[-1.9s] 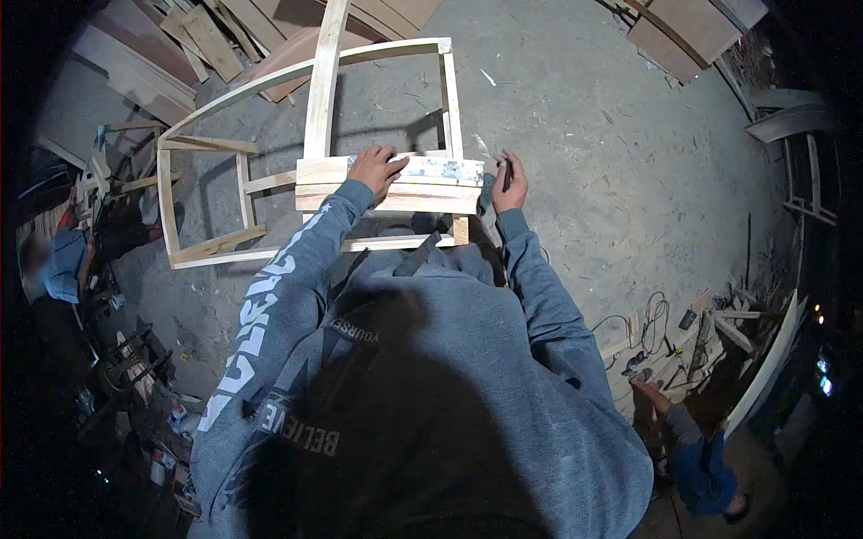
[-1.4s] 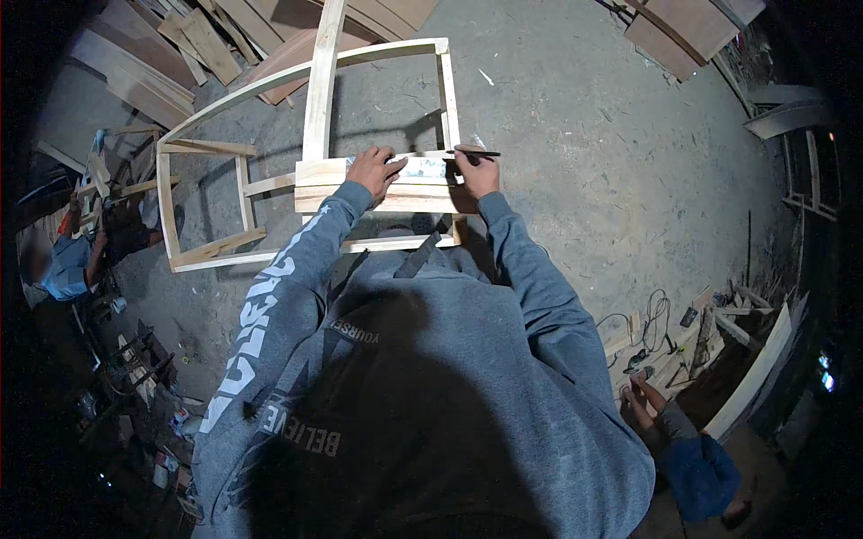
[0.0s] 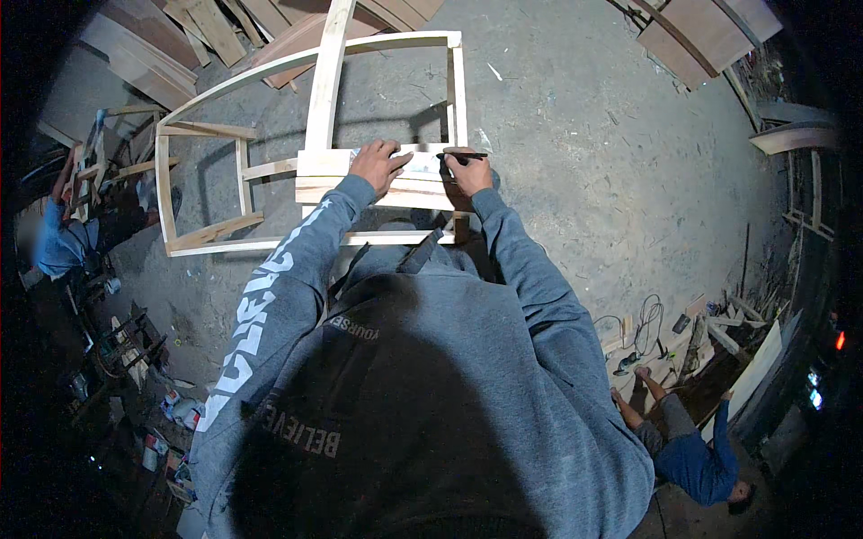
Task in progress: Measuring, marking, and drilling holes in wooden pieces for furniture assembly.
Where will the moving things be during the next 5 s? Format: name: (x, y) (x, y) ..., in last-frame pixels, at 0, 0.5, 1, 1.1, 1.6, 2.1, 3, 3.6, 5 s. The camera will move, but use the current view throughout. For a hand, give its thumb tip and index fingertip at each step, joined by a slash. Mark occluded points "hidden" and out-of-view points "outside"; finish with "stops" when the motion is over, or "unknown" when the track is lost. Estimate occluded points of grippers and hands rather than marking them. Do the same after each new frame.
metal try square with red handle: (423, 163) (425, 163) (413, 159) (411, 156) (393, 158) (444, 181) (492, 168) stops
black pencil: (467, 155) (469, 153) (557, 193) (551, 197) (431, 213) (465, 226) (508, 196) (506, 201) (507, 205)
bundle of short pale wooden boards: (391, 181) (391, 181) (391, 181) (391, 181) (391, 181) (391, 181) (413, 176) stops
left hand: (399, 171)/(411, 156) (401, 170)/(412, 155) (393, 173)/(396, 153) (394, 169)/(393, 151) (408, 173)/(388, 155) (449, 190)/(433, 170) (407, 211)/(413, 149) (426, 211)/(422, 153) (429, 196)/(421, 153)
right hand: (446, 156)/(446, 151) (448, 154)/(448, 149) (533, 189)/(527, 175) (517, 195)/(511, 181) (413, 228)/(422, 210) (467, 228)/(472, 216) (497, 200)/(500, 194) (496, 203)/(499, 198) (497, 206)/(499, 201)

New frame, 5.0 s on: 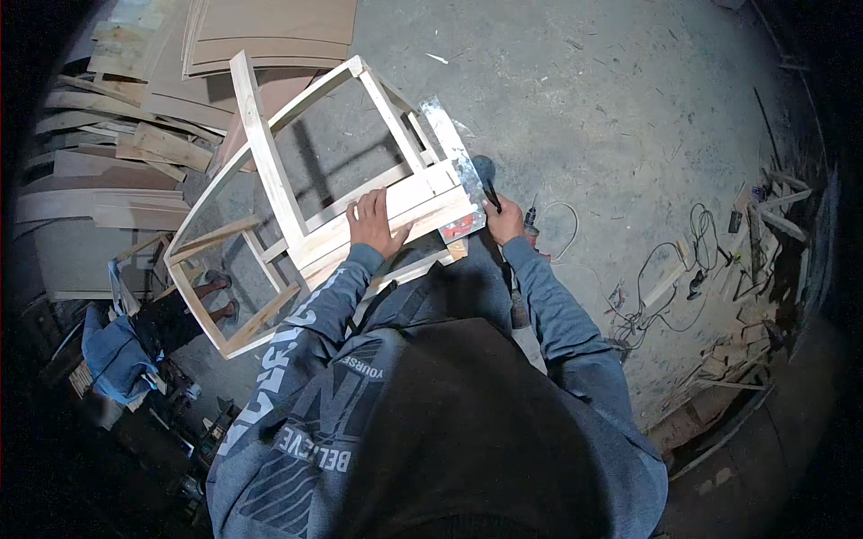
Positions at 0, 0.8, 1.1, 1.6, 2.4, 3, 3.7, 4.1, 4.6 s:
metal try square with red handle: (461, 170) (459, 168) (478, 170) (407, 206) (406, 196) stops
black pencil: (492, 197) (485, 198) (509, 197) (442, 217) (445, 225) stops
left hand: (410, 226)/(382, 191) (407, 223)/(381, 189) (406, 221)/(381, 188) (401, 207)/(385, 177) stops
right hand: (482, 203)/(484, 196) (482, 203)/(482, 193) (492, 201)/(494, 193) (426, 229)/(429, 221) (422, 234)/(425, 238) stops

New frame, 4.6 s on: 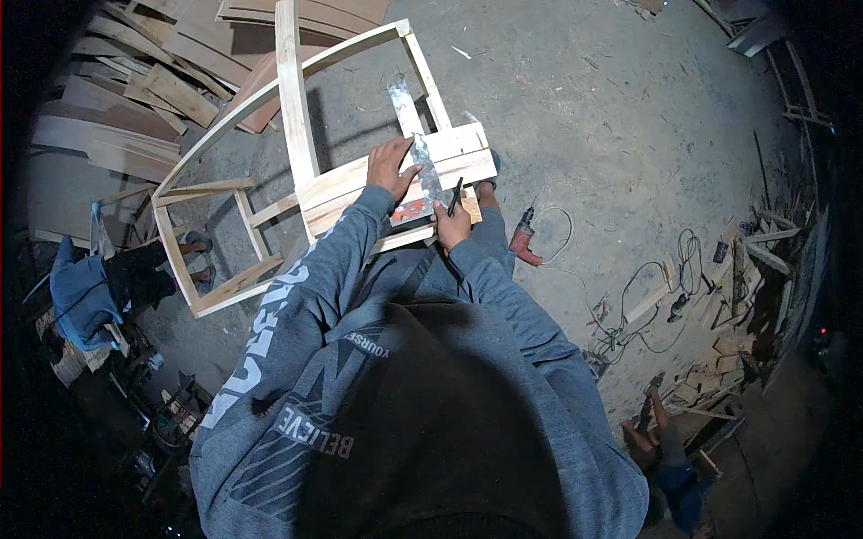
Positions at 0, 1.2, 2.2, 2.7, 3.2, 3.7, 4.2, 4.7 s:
metal try square with red handle: (423, 162) (425, 161) (424, 157) (422, 156) (421, 155) (520, 160) (570, 201) (576, 215)
black pencil: (456, 197) (456, 197) (450, 142) (447, 164) (476, 191) (536, 210) (560, 244) (564, 255)
bundle of short pale wooden boards: (396, 178) (396, 177) (394, 177) (394, 177) (395, 175) (389, 175) (392, 171) (397, 159)
left hand: (419, 168)/(411, 139) (419, 170)/(411, 140) (430, 181)/(413, 139) (428, 180)/(413, 138) (428, 177)/(412, 135) (413, 214)/(413, 182) (402, 203)/(400, 143) (393, 173)/(401, 134)
right hand: (433, 203)/(433, 205) (434, 204)/(434, 205) (442, 143)/(444, 134) (441, 165)/(441, 158) (461, 184)/(465, 190) (518, 203)/(522, 209) (565, 219)/(558, 228) (569, 230)/(562, 238)

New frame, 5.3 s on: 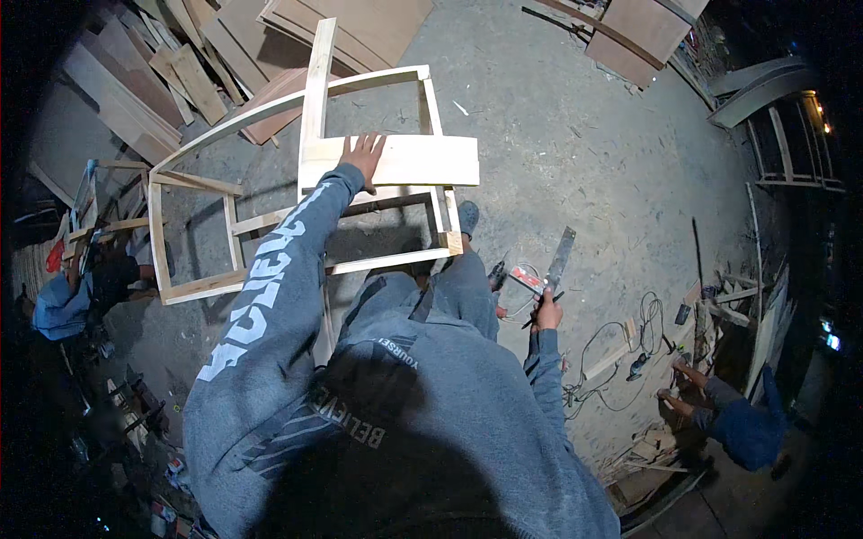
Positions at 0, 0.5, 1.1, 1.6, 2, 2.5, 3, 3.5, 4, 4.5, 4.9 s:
metal try square with red handle: (556, 269) (552, 262) (547, 250) (525, 224) (484, 178) (474, 173) (473, 173) (437, 191) (413, 185) (414, 176) (413, 174)
black pencil: (545, 309) (543, 298) (551, 296) (541, 267) (498, 216) (489, 214) (487, 213) (461, 232) (441, 239) (436, 227) (433, 225)
bundle of short pale wooden boards: (391, 160) (393, 176) (396, 204) (393, 201) stops
left hand: (374, 197)/(381, 136) (378, 197)/(383, 168) (398, 209)/(383, 199) (395, 180)/(388, 198) (408, 212)/(402, 171) (408, 214)/(396, 175) (406, 213)/(393, 177) (405, 194)/(393, 168) (411, 195)/(409, 170) stops
right hand: (547, 286)/(540, 292) (547, 277)/(538, 285) (543, 279)/(541, 286) (526, 261)/(531, 251) (486, 211)/(488, 201) (476, 209)/(481, 197) (475, 208)/(479, 200) (445, 230)/(447, 219) (422, 233)/(423, 233) (416, 220)/(419, 218) (416, 220)/(415, 220)

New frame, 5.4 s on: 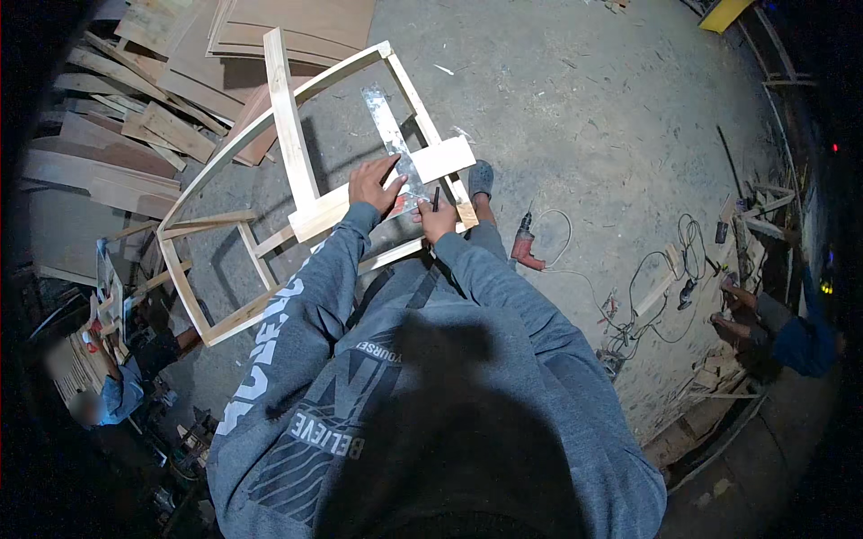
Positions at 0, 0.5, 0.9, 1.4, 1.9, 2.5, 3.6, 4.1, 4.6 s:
metal try square with red handle: (401, 155) (403, 159) (405, 157) (407, 156) (408, 155) (409, 162) (341, 303) (356, 300) (322, 272)
black pencil: (436, 199) (436, 199) (457, 159) (427, 163) (437, 180) (462, 188) outside hidden hidden
right hand: (418, 199)/(416, 201) (421, 198)/(423, 203) (441, 163)/(446, 166) (420, 165)/(421, 156) (432, 184)/(431, 175) (456, 186)/(456, 183) outside unknown

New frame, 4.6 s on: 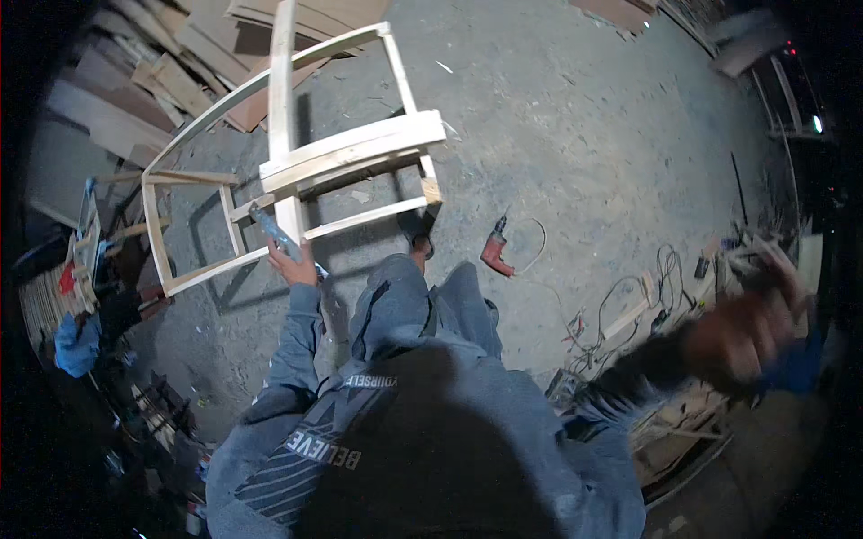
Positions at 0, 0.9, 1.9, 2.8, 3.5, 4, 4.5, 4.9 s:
bundle of short pale wooden boards: (353, 150) (353, 150) (353, 150) (353, 150) (346, 168) (344, 177) stops
red corded electric drill: (495, 249) (505, 243) (526, 299) (440, 207) (325, 144) (344, 88) (336, 70) (333, 67)
left hand: (295, 250)/(263, 248) (399, 365)/(387, 346) (417, 320)/(407, 314) (473, 190)/(493, 197) (358, 185)/(349, 150) stops
right hand: (708, 275)/(712, 253) (509, 259)/(515, 252) (515, 314)/(531, 293) (489, 286)/(521, 243) (421, 231)/(446, 164) (410, 170)/(427, 112) (406, 144)/(419, 96) (402, 139)/(416, 95)

